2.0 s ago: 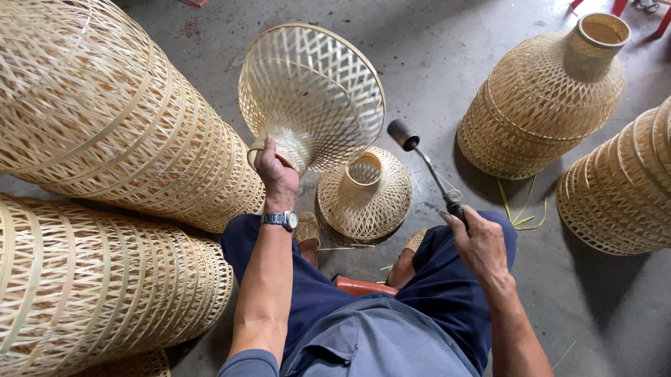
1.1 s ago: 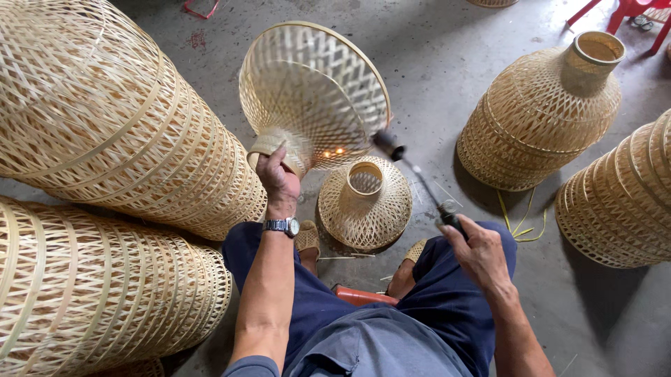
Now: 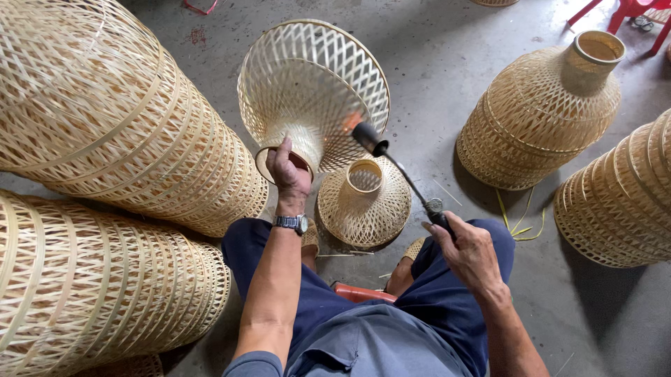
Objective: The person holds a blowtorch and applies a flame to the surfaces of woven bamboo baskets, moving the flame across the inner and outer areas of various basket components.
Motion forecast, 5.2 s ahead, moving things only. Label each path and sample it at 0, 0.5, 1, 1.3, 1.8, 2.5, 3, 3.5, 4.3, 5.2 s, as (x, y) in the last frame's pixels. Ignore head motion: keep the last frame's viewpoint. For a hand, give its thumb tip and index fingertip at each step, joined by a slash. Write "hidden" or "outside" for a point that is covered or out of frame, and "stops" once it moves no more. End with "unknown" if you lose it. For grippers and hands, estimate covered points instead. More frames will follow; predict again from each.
woven bamboo funnel-shaped basket: (310, 101) (300, 104) (303, 95) (300, 98) (305, 96) (299, 87) (299, 83) (293, 80) (294, 76) (310, 68)
gas blowtorch with green hose: (410, 182) (397, 197) (423, 186) (401, 194) (412, 186) (416, 172) (409, 172) (427, 161) (436, 155) (431, 131)
left hand: (285, 140)/(290, 129) (271, 141)/(277, 132) (259, 141)/(265, 131) (267, 142)/(268, 128) (273, 143)/(274, 129) (292, 141)/(290, 129) (310, 149)/(310, 153) (309, 154)/(307, 160) (309, 165)/(310, 175) (312, 166)/(319, 149)
right hand: (432, 227)/(435, 223) (419, 236)/(426, 227) (444, 226)/(445, 220) (431, 236)/(433, 223) (440, 230)/(441, 221) (442, 216)/(442, 207) (434, 216)/(434, 208) (445, 204)/(448, 206) (463, 196)/(462, 198) (470, 175)/(465, 176)

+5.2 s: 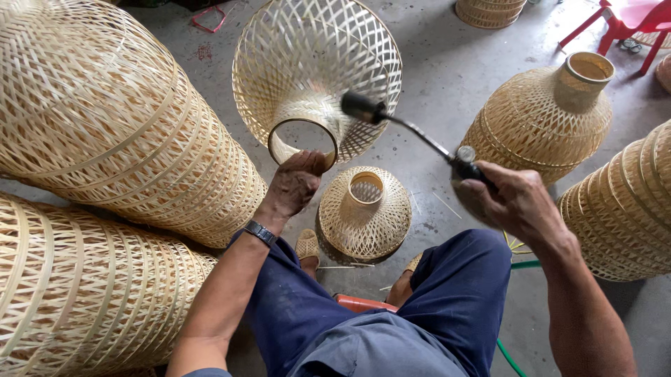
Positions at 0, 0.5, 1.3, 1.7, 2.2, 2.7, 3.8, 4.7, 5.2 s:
woven bamboo funnel-shaped basket: (315, 82) (311, 85) (304, 90) (313, 99) (311, 99) (308, 73) (344, 184) (338, 159) (313, 133)
gas blowtorch with green hose: (430, 142) (459, 114) (470, 98) (438, 60) (461, 88) (425, 152) (509, 109) (479, 89) (497, 138)
left hand: (314, 175)/(321, 158) (309, 178)/(311, 161) (304, 183)/(304, 170) (311, 186)/(309, 179) (293, 163)/(299, 160) (272, 126)/(276, 123) (272, 159)/(278, 160) (268, 162)/(276, 163) (255, 167)/(263, 168)
right hand: (467, 185)/(462, 186) (497, 158)/(494, 148) (505, 135)/(507, 135) (478, 95)/(487, 99) (510, 126)/(512, 121) (465, 195)/(468, 178) (565, 138)/(558, 145) (518, 122)/(529, 123) (541, 168)/(553, 165)

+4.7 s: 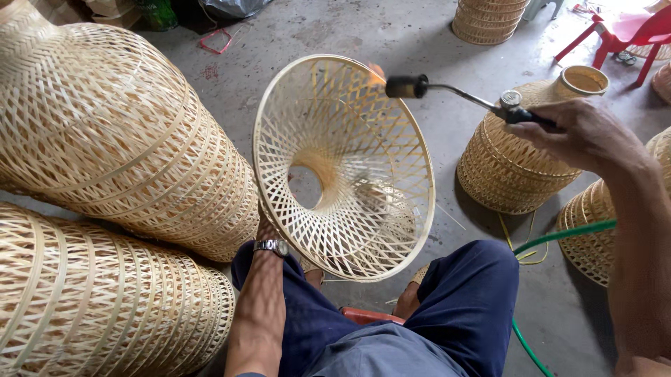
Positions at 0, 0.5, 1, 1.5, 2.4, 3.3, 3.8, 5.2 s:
woven bamboo funnel-shaped basket: (342, 170) (317, 146) (305, 130) (310, 127) (346, 170) (333, 145) (328, 156) (413, 185)
gas blowtorch with green hose: (477, 101) (497, 147) (501, 186) (496, 203) (470, 129) (464, 173) (480, 107) (487, 89)
left hand: (275, 174)/(282, 175) (261, 179)/(270, 180) (243, 168)/(251, 179) (239, 157)/(249, 156) (274, 168)/(281, 166) (258, 169)/(265, 161) (278, 182)/(291, 179) (321, 204)/(324, 185)
right hand: (516, 132)/(526, 132) (540, 175)/(552, 172) (549, 213)/(548, 211) (546, 230)/(543, 233) (515, 166)/(512, 167) (489, 199)/(515, 208) (484, 154)/(495, 169) (504, 135)/(516, 132)

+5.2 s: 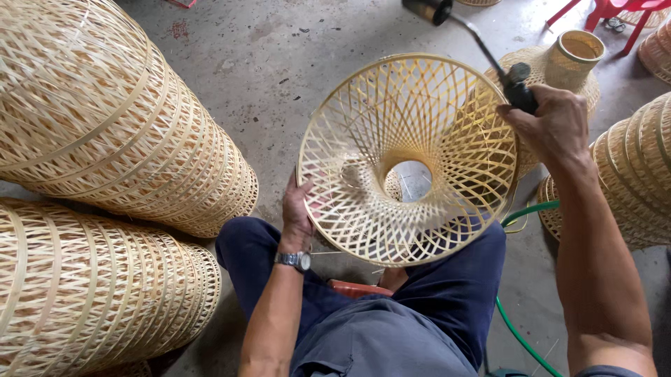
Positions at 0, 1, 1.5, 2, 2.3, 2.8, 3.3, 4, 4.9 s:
woven bamboo funnel-shaped basket: (407, 161) (366, 111) (318, 91) (315, 84) (330, 86) (338, 88) (338, 80) (343, 70) (292, 58)
gas blowtorch with green hose: (491, 58) (423, 100) (465, 135) (426, 131) (400, 101) (389, 105) (380, 123) (354, 123) (423, 117)
left hand: (311, 180)/(313, 160) (272, 146)/(255, 119) (241, 132)/(216, 109) (240, 135)/(212, 109) (249, 136)/(224, 110) (257, 139)/(232, 113) (260, 139)/(236, 110) (244, 132)/(219, 104) (207, 125)/(174, 96)
right hand: (505, 109)/(517, 106) (443, 144)/(458, 140) (486, 185)/(500, 177) (448, 168)/(462, 171) (420, 144)/(436, 142) (407, 142)/(426, 136) (406, 151)/(415, 145) (393, 162)/(402, 153) (450, 161)/(461, 158)

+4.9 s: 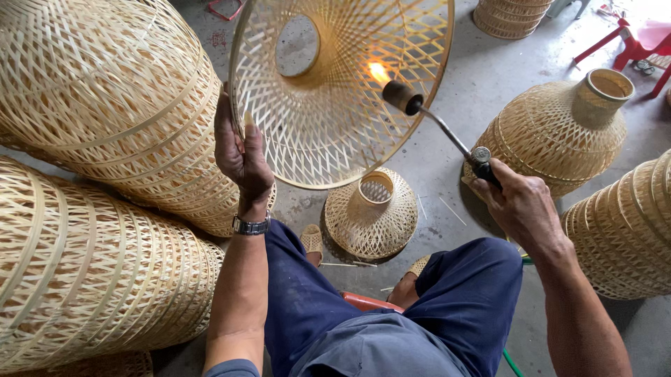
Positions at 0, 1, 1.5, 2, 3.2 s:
woven bamboo funnel-shaped basket: (335, 71) (382, 99) (387, 106) (395, 117) (404, 196)
gas blowtorch with green hose: (452, 136) (454, 111) (467, 109) (395, 162) (385, 115)
left hand: (249, 127)/(223, 98) (282, 135)/(265, 107) (289, 140)/(273, 116) (299, 147)/(284, 122) (369, 214)/(353, 189)
right hand: (476, 181)/(486, 179) (472, 159)/(487, 149) (484, 156)/(498, 150) (428, 194)/(433, 179) (404, 166)/(399, 160)

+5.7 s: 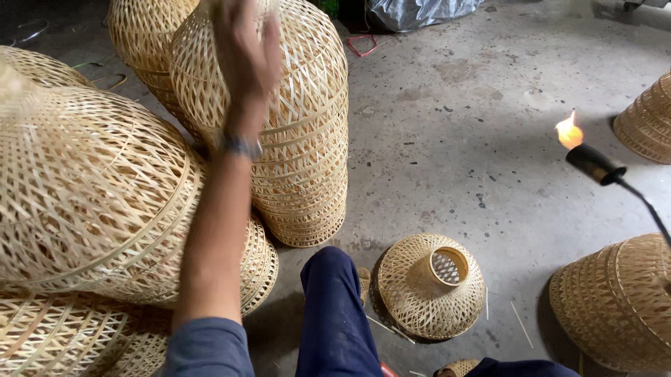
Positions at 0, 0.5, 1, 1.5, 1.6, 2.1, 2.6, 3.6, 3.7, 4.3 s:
woven bamboo funnel-shaped basket: (262, 61) (235, 73) hidden hidden hidden hidden hidden hidden hidden hidden
gas blowtorch with green hose: (652, 212) (522, 273) (492, 304) (494, 280) (489, 275) (468, 291) (476, 286) (499, 245) (489, 239) (444, 251)
left hand: (267, 7)/outside (391, 262)/(391, 253) (377, 264)/(379, 257) (381, 269)/(378, 260) (382, 268)/(378, 259) (381, 266)/(378, 257) stops
right hand: (617, 272)/(627, 266) (549, 320)/(562, 316) (510, 339)/(526, 342) (501, 306)/(520, 316) (495, 297)/(515, 307) (484, 322)/(499, 326) (488, 314)/(503, 313) (510, 257)/(531, 273) (499, 251)/(516, 264) (458, 268)/(472, 269)

